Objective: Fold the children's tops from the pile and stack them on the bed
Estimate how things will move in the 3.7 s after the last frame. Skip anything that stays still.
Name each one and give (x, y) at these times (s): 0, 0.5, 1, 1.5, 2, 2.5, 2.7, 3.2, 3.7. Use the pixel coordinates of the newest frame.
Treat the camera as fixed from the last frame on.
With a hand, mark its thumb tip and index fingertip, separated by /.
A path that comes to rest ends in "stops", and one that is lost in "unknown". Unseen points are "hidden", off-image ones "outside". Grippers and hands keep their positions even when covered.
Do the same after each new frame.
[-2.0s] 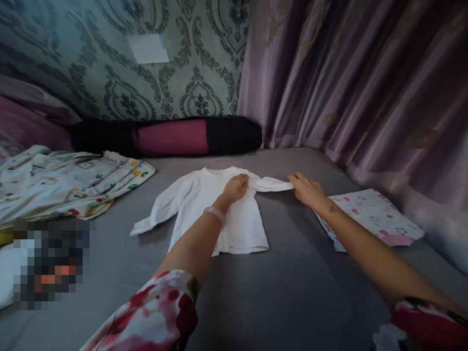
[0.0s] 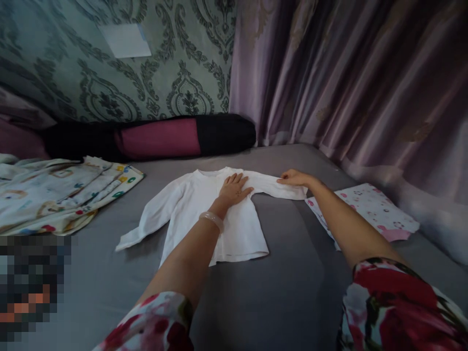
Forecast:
left hand: (252, 189)/(248, 178) (252, 189)/(248, 178) (254, 190)/(248, 177) (250, 190)/(245, 176) (251, 190)/(243, 180) (274, 254)/(266, 245) (266, 253)/(266, 246) (266, 256)/(265, 245) (267, 245)/(268, 243)
right hand: (277, 180)/(280, 183) (291, 187)/(294, 188) (269, 180)/(269, 178) (248, 182)/(249, 176) (275, 183)/(277, 177) (236, 183)/(234, 176) (233, 183)/(232, 176) (259, 194)/(250, 193) (257, 189)/(253, 191)

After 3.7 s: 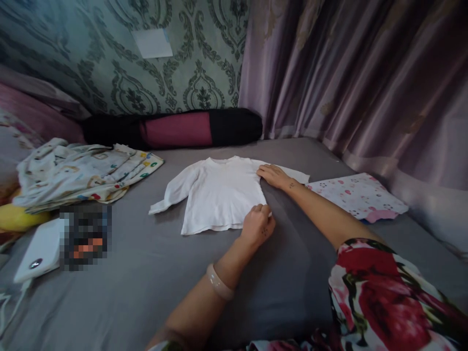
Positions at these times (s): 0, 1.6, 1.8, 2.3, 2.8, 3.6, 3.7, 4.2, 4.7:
left hand: (270, 217)/(270, 217) (164, 203)/(159, 203) (166, 204)/(163, 205) (133, 173)/(130, 172) (136, 178)/(134, 177) (188, 167)/(187, 164) (187, 167)/(186, 164) (182, 168)/(179, 167) (189, 205)/(187, 212)
right hand: (262, 175)/(258, 177) (202, 171)/(203, 165) (200, 168)/(204, 163) (203, 169)/(203, 162) (194, 172)/(201, 163) (199, 170)/(201, 163) (199, 170)/(201, 163) (198, 171)/(201, 163) (194, 171)/(193, 169)

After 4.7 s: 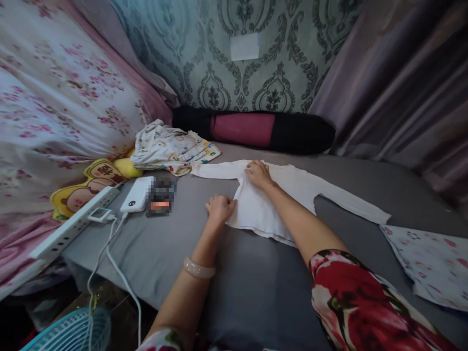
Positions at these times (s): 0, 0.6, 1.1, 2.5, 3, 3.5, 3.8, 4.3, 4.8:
left hand: (236, 200)/(232, 206) (234, 208)/(229, 211) (229, 212)/(229, 214) (232, 211)/(228, 205) (232, 207)/(229, 202) (263, 208)/(263, 205) (296, 223)/(291, 207) stops
right hand: (246, 170)/(245, 167) (237, 175)/(235, 174) (253, 174)/(251, 171) (315, 236)/(313, 226) (319, 245)/(316, 235) (321, 233)/(316, 231) (334, 194)/(332, 189) (319, 185)/(325, 187) (350, 192)/(340, 193)

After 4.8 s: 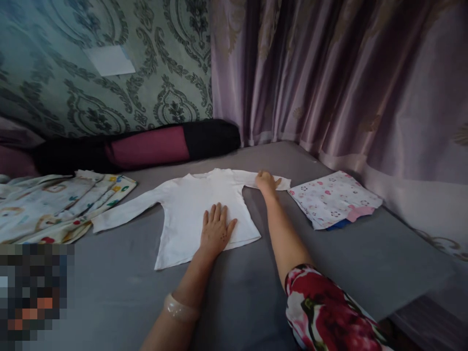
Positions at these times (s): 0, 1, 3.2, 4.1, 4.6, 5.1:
left hand: (234, 220)/(225, 207) (235, 220)/(225, 207) (198, 174)/(206, 180) (189, 185)/(190, 183) (184, 189)/(189, 184) (184, 190)/(190, 185)

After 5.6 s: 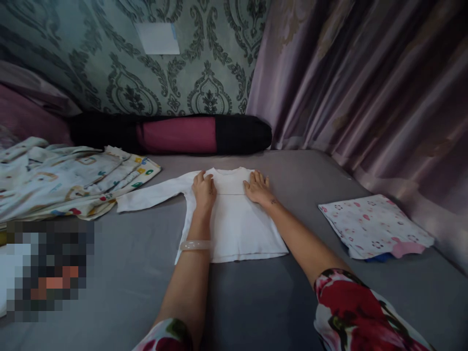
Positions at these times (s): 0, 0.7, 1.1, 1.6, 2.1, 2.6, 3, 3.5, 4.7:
left hand: (212, 181)/(215, 177) (224, 188)/(219, 180) (184, 176)/(181, 175) (140, 196)/(121, 200) (140, 201)/(121, 204) (135, 192)/(132, 192) (127, 170)/(127, 172) unknown
right hand: (245, 181)/(252, 173) (242, 181)/(247, 173) (218, 192)/(222, 182) (200, 195)/(205, 182) (194, 186)/(193, 184) (188, 185)/(193, 178) (186, 193)/(193, 178) (188, 192)/(192, 176) (241, 166)/(233, 173)

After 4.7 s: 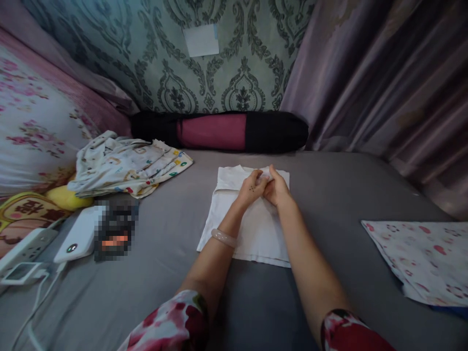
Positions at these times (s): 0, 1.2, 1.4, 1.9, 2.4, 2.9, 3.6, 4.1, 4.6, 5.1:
left hand: (265, 176)/(265, 173) (239, 181)/(244, 171) (246, 182)/(248, 176) (239, 180)/(238, 175) (233, 177)/(226, 172) (222, 178)/(221, 173) (232, 177)/(228, 170) (251, 185)/(248, 177) (249, 200)/(248, 187) (244, 259)/(249, 241)
right hand: (269, 166)/(260, 172) (260, 174)/(262, 166) (243, 175)/(240, 168) (245, 184)/(245, 177) (258, 183)/(262, 175) (269, 181)/(275, 176) (278, 180)/(277, 174) (255, 185)/(257, 177) (260, 202)/(259, 190) (269, 257)/(260, 238)

